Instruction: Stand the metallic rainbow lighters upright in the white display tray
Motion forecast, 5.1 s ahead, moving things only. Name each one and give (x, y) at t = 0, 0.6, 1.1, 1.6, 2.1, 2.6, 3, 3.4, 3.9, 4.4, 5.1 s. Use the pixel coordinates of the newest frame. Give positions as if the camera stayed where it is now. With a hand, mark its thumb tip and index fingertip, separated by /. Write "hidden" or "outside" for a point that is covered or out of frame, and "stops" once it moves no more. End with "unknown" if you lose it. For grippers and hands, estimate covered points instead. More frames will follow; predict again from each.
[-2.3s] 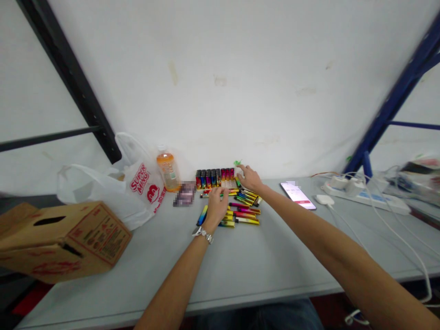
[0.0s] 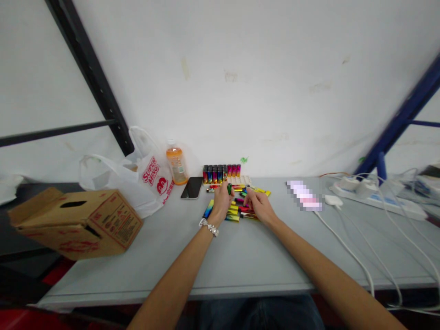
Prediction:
green-gold metallic lighter: (230, 189) (241, 186) (245, 170) stops
red-gold metallic lighter: hidden hidden hidden (237, 188) (237, 189) (237, 183) (234, 187) (231, 187) (231, 187) (239, 188) (248, 170)
left hand: (228, 179)/(232, 193) (234, 181)/(247, 184) (231, 191)/(235, 187) (231, 194)/(233, 188) (231, 190)/(232, 190) (236, 183)/(236, 182) (230, 174)/(233, 179) (237, 183)/(238, 186) (236, 184)/(238, 181) (236, 181)/(241, 179) (231, 197)/(233, 194)
right hand: (248, 188)/(244, 206) (240, 182)/(242, 186) (246, 169)/(246, 169) (243, 168)/(241, 168) (245, 171)/(242, 165) (246, 170)/(247, 162) (252, 178)/(248, 180) (250, 182)/(245, 188) (248, 183)/(244, 191) (240, 188)/(240, 186) (249, 168)/(248, 167)

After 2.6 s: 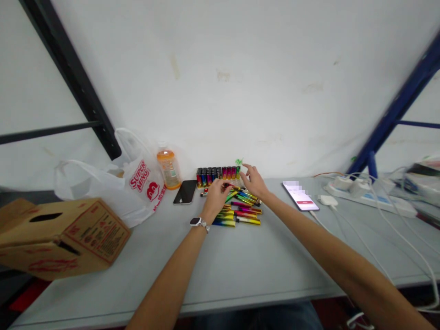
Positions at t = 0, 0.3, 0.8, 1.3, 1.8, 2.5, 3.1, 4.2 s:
red-gold metallic lighter: (232, 187) (229, 192) (226, 192) (226, 191) (234, 192) (243, 173) stops
green-gold metallic lighter: hidden hidden hidden hidden hidden (232, 195) (232, 193) (225, 183)
left hand: (231, 186)/(231, 185) (224, 177)/(228, 183) (232, 186)/(234, 190) (231, 188)/(233, 184) (232, 185)/(236, 183) (226, 201)/(229, 198) (227, 197)/(227, 197) (231, 181)/(234, 182)
right hand: (241, 173)/(242, 165) (248, 181)/(244, 183) (245, 185)/(241, 191) (243, 187)/(240, 195) (236, 193)/(235, 190) (244, 171)/(243, 170) (244, 170)/(242, 169) (244, 188)/(241, 188)

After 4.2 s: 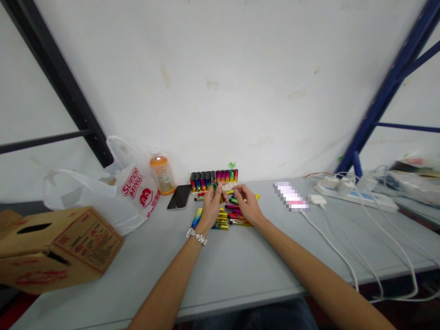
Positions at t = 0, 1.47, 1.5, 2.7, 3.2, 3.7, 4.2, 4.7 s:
green-gold metallic lighter: (215, 187) (224, 196) (223, 196) (217, 179) stops
left hand: (222, 185)/(226, 185) (221, 187)/(227, 203) (221, 187)/(227, 203) (215, 193)/(215, 190) (214, 183)/(214, 185) (211, 181)/(216, 190) (224, 190)/(220, 202) (223, 191)/(220, 202)
right hand: (235, 191)/(233, 191) (223, 198)/(223, 194) (223, 198)/(222, 194) (219, 176)/(216, 173) (232, 181)/(230, 180) (239, 186)/(235, 189) (235, 188)/(232, 194) (232, 191)/(230, 195)

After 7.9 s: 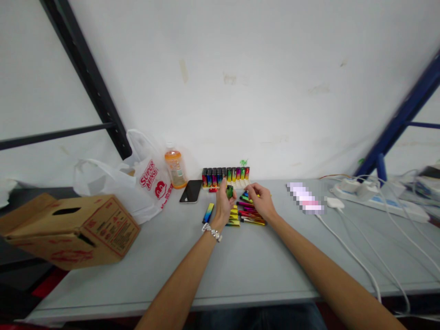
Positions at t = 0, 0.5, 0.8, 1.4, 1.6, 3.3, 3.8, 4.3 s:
green-gold metallic lighter: (230, 192) (232, 190) (241, 188) (239, 174) stops
magenta-gold metallic lighter: hidden hidden hidden (241, 204) (240, 203) (233, 191) (236, 191) (240, 191)
left hand: (226, 178)/(233, 195) (230, 179)/(239, 183) (238, 185)/(244, 185) (237, 207)/(241, 204) (238, 206)/(241, 204) (240, 188)/(239, 181) unknown
right hand: (248, 187)/(245, 192) (241, 188)/(243, 192) (243, 183)/(243, 184) (240, 175)/(238, 172) (240, 173)/(238, 172) (250, 188)/(248, 193) (250, 188)/(247, 194) (239, 194)/(240, 191)

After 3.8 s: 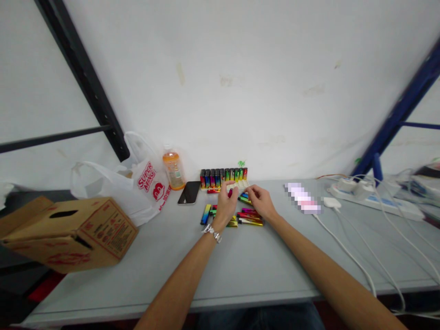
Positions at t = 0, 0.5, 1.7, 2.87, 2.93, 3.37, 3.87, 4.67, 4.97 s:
magenta-gold metallic lighter: (234, 192) (237, 192) (241, 175) stops
green-gold metallic lighter: hidden hidden (240, 197) (226, 191) (226, 191) (227, 191) (237, 193) (247, 174) (247, 175)
right hand: (247, 189)/(245, 195) (237, 195)/(237, 192) (243, 172)/(240, 171) (247, 186)/(244, 189) (246, 186)/(244, 189) (245, 188)/(243, 191) (238, 191)/(238, 189) (247, 174)/(245, 173) (248, 172)/(246, 172)

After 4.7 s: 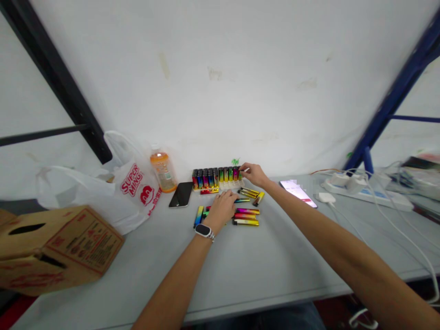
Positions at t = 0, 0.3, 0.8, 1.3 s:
blue-gold metallic lighter: (243, 200) (235, 199) (222, 190) (213, 193)
left hand: (233, 204)/(239, 200) (231, 203)/(235, 199) (227, 183)/(225, 186) (225, 183)/(225, 194)
right hand: (241, 173)/(239, 172) (242, 171)/(240, 170) (241, 173)/(238, 164) (238, 184)/(235, 185)

